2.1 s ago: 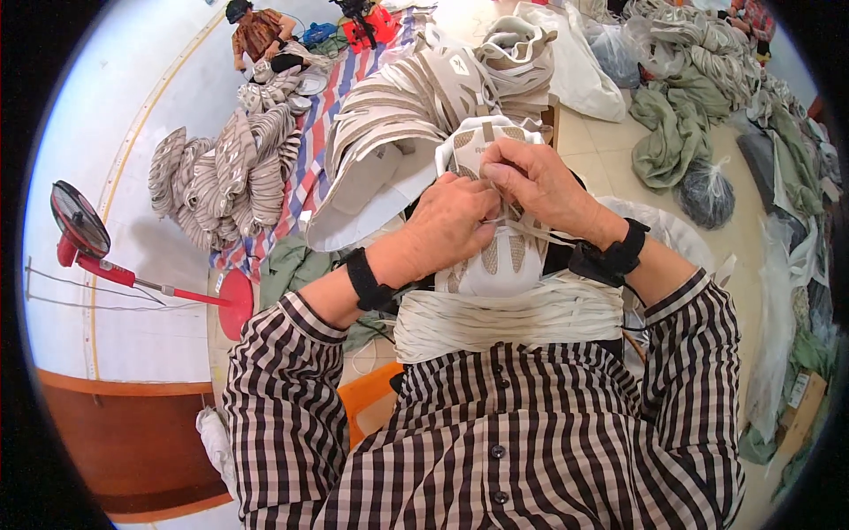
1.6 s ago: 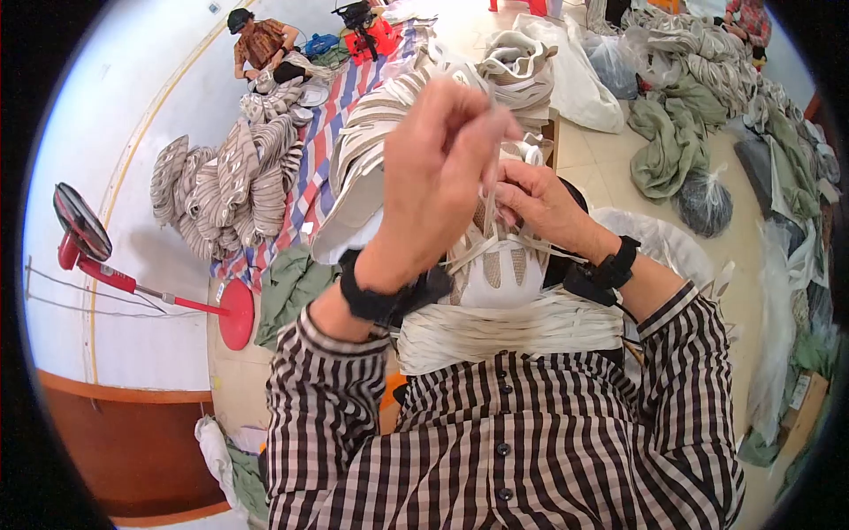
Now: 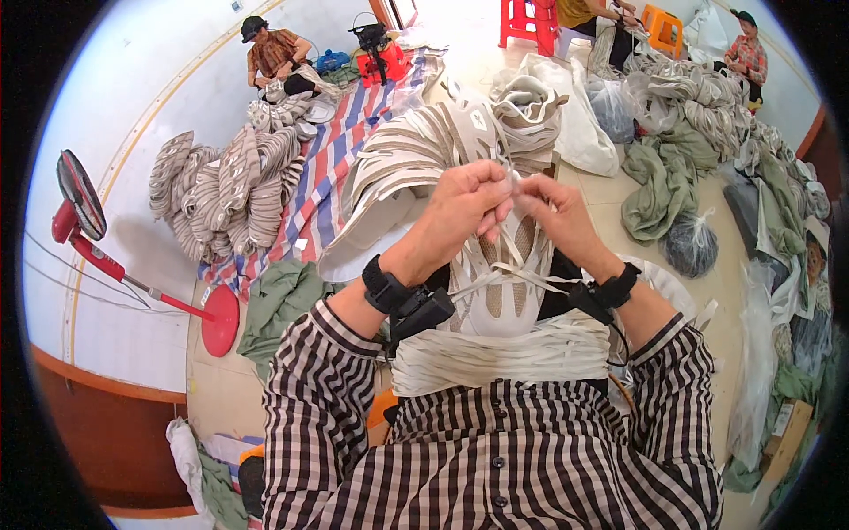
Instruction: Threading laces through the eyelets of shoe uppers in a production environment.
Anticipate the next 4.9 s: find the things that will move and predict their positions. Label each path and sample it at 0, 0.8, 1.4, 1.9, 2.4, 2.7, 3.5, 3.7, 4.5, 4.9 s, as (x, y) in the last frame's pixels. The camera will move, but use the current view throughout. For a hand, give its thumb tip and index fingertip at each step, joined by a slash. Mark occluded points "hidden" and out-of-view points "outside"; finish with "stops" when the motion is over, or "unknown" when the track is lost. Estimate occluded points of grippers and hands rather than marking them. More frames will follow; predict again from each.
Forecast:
white and beige shoe upper: (499, 254) (489, 258) (502, 294) (505, 247) (503, 238) (495, 248) (489, 261) (489, 257) (495, 247) (494, 257)
flat white shoelace: (504, 265) (502, 250) (528, 286) (538, 271) (530, 284) (497, 276) (488, 278) (491, 274) (501, 193) (496, 273)
right hand: (524, 197)/(516, 192) (508, 226)/(488, 213) (488, 224)/(500, 251) (484, 221)/(497, 241) (463, 226)/(474, 240) (466, 244)/(477, 247) (479, 219)/(499, 250) stops

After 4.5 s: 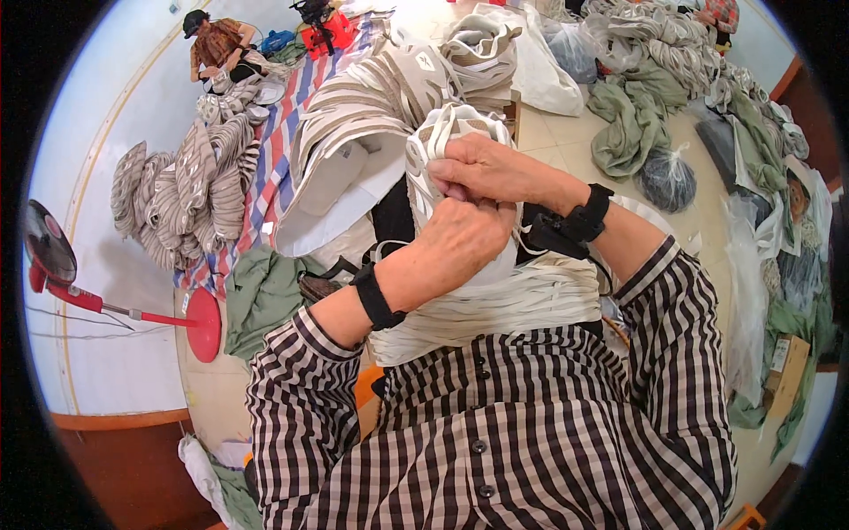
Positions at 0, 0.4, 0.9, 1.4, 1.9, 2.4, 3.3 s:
flat white shoelace: (458, 132) (464, 219) (453, 223) (464, 213) (466, 210) (461, 212) (458, 208)
left hand: (482, 228)/(495, 207) (521, 273)/(520, 265) (504, 281)/(508, 270) (507, 278)/(503, 274) (478, 275)/(489, 259) (431, 261)/(438, 250) (495, 278)/(507, 265)
right hand: (429, 165)/(458, 194) (435, 169)/(463, 194) (432, 162)/(459, 191) outside/(440, 22) outside outside outside/(403, 4)

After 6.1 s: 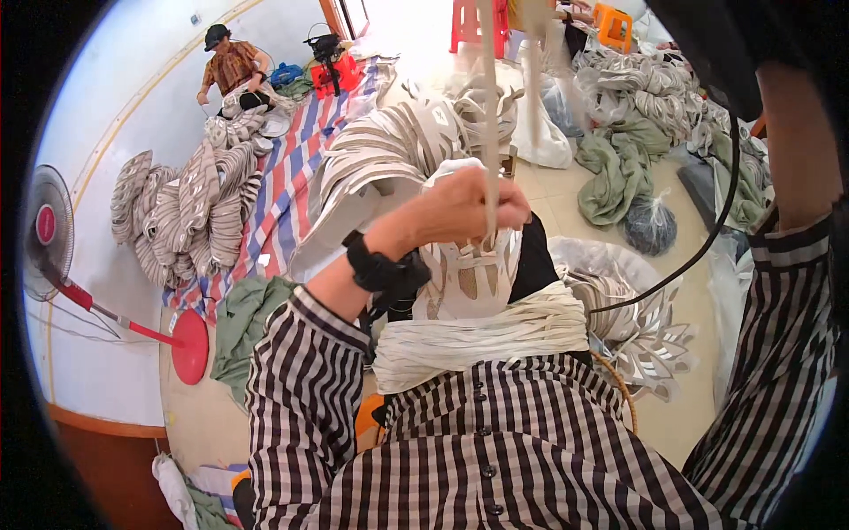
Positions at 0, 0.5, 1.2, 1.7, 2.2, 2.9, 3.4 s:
white and beige shoe upper: (471, 252) (467, 234) stops
flat white shoelace: (490, 238) (462, 244) (477, 243) (446, 244) (468, 249) (466, 245) (475, 247)
left hand: (517, 222)/(519, 216) (272, 157)/(284, 167) (281, 290)/(285, 279) (458, 282)/(454, 268) (464, 283)/(459, 268) (462, 282)/(459, 269) (456, 257)/(455, 269)

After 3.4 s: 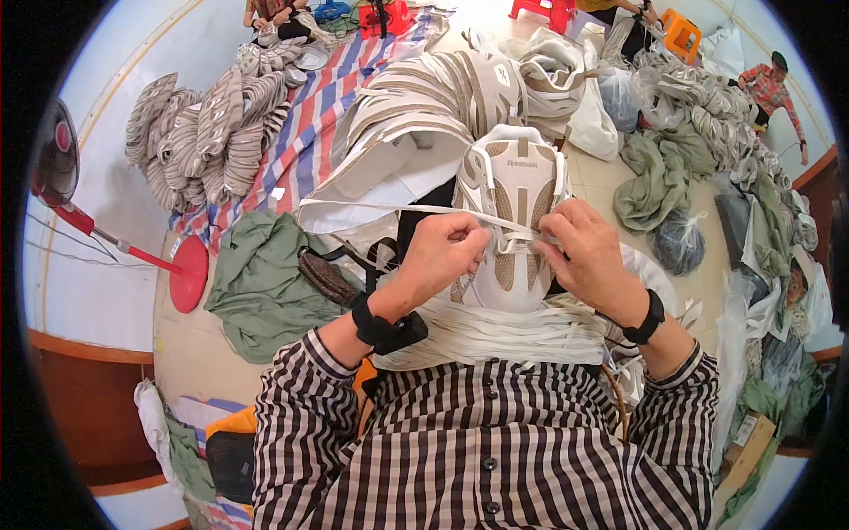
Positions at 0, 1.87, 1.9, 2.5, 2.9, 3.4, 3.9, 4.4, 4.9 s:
left hand: (486, 236)/(482, 249) (489, 258)/(496, 226) (486, 258)/(493, 225) (495, 251)/(495, 224) (506, 262)/(521, 246) (506, 301)/(524, 278) (510, 305)/(524, 282) (510, 305)/(525, 282) (491, 294)/(507, 278)
right hand: (545, 245)/(551, 229) (555, 264)/(572, 292) (568, 252)/(585, 282) (595, 183)/(599, 182) (552, 265)/(555, 254) (538, 262)/(541, 252) (562, 252)/(562, 240) (548, 262)/(545, 250) (559, 266)/(549, 247)

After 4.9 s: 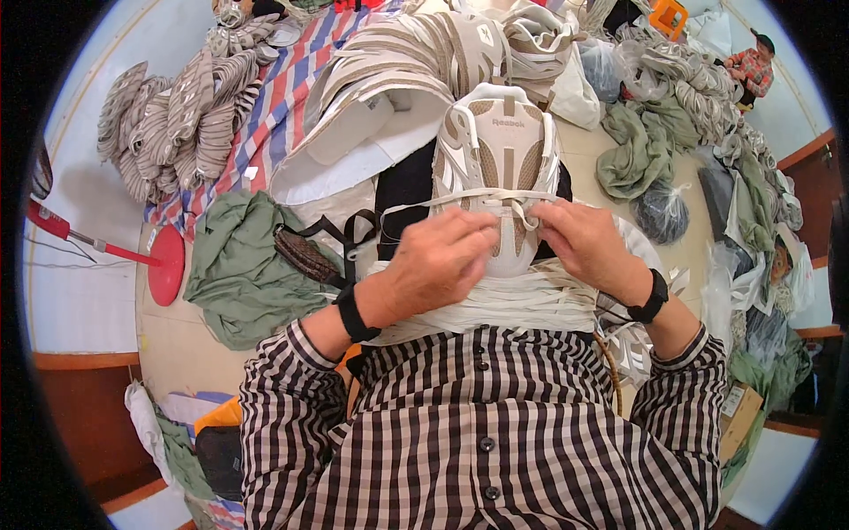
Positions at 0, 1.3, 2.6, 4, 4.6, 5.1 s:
left hand: (479, 260)/(497, 241) (434, 209)/(432, 204) (380, 151)/(380, 158) (366, 169)/(352, 169) (332, 205)/(327, 194) (209, 233)/(209, 227)
right hand: (549, 229)/(539, 210) (539, 208)/(546, 193) (534, 257)/(535, 240) (628, 194)/(639, 222) (662, 185)/(659, 174) (742, 234)/(743, 226)

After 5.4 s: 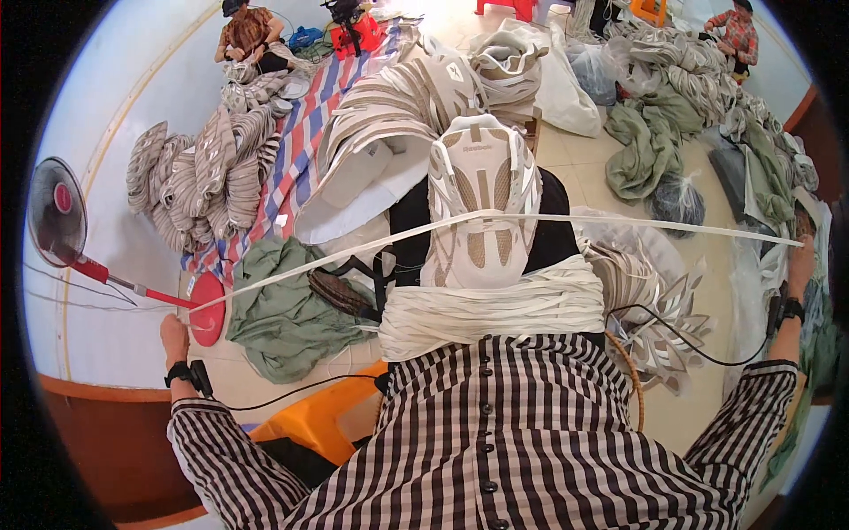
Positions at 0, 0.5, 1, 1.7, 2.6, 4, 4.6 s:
white and beige shoe upper: (482, 203) (482, 203) (482, 203) (482, 203) (504, 203) stops
flat white shoelace: (488, 215) (523, 213) (513, 215) (503, 214) stops
left hand: (175, 293)/(176, 295) (147, 340)/(149, 341) (146, 360)/(146, 360) (383, 230)/(385, 217) (471, 215)/(472, 209) (481, 213)/(498, 201) (486, 214)/(485, 207)
right hand: (802, 266)/(804, 259) (814, 270)/(817, 266) (803, 246)/(801, 234) (554, 213)/(558, 210) (547, 213)/(546, 207) (551, 204)/(537, 197) (542, 208)/(539, 203)

